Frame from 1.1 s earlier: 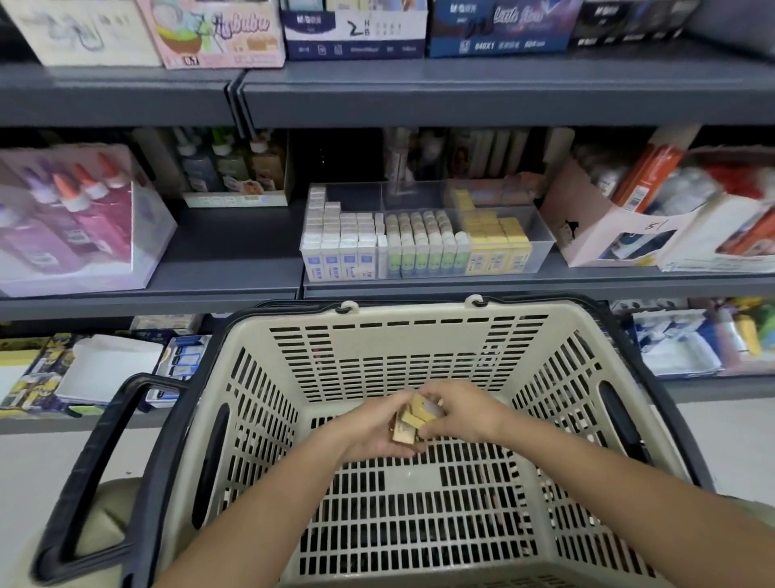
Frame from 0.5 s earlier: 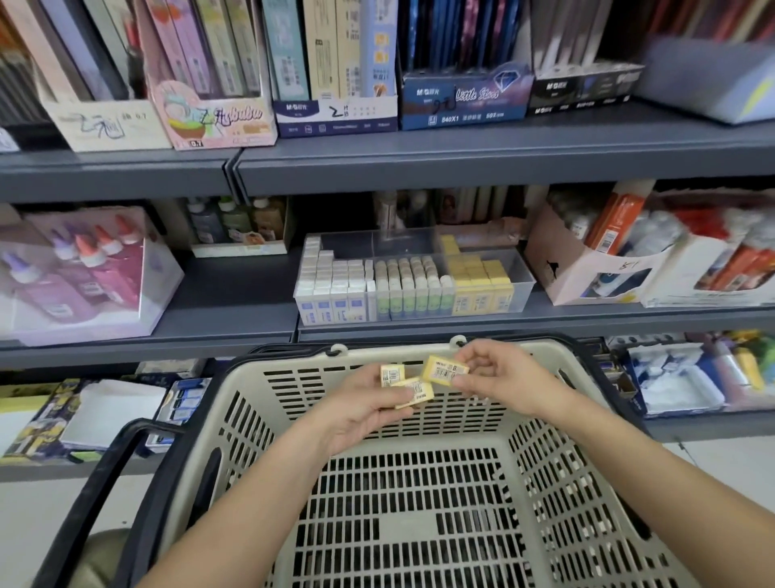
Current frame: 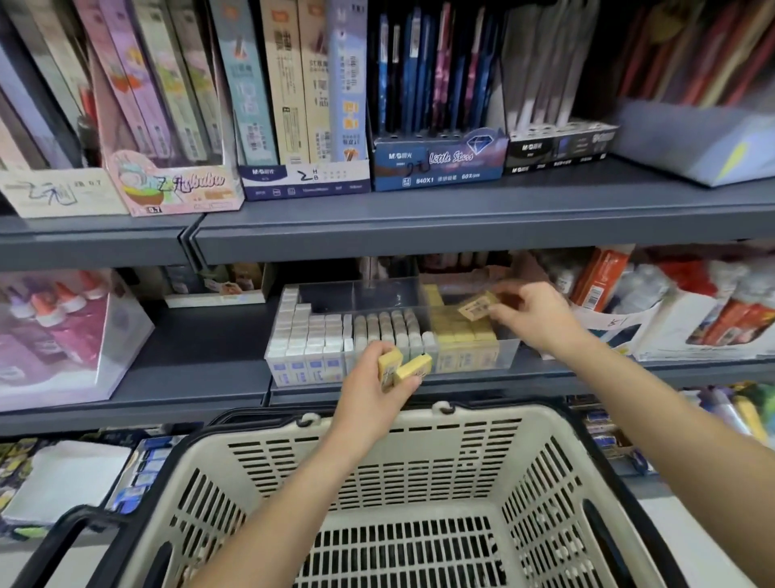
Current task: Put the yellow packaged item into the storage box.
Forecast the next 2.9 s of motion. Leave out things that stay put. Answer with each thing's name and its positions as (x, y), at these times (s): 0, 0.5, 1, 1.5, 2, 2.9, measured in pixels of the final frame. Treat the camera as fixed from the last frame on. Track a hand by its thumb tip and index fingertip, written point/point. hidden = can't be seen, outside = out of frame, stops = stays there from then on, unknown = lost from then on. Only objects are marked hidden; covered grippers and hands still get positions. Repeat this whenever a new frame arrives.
yellow packaged eraser: (478, 306) (453, 300) hidden hidden hidden hidden
yellow packaged eraser: (414, 367) (405, 357) (405, 357) (451, 286) hidden hidden
yellow packaged eraser: (389, 365) (374, 364) (370, 361) (379, 365) (389, 356) (422, 338)
left hand: (420, 374)/(401, 353) (407, 368)/(390, 354) (404, 365)/(386, 353) (386, 362)/(388, 352) (393, 369)/(388, 343) (400, 355)/(409, 336)
right hand: (488, 304)/(488, 292) (460, 293)/(453, 300) (409, 324)/(408, 326) (466, 281)/(458, 267) (458, 295)/(444, 296) (427, 326)/(427, 321)

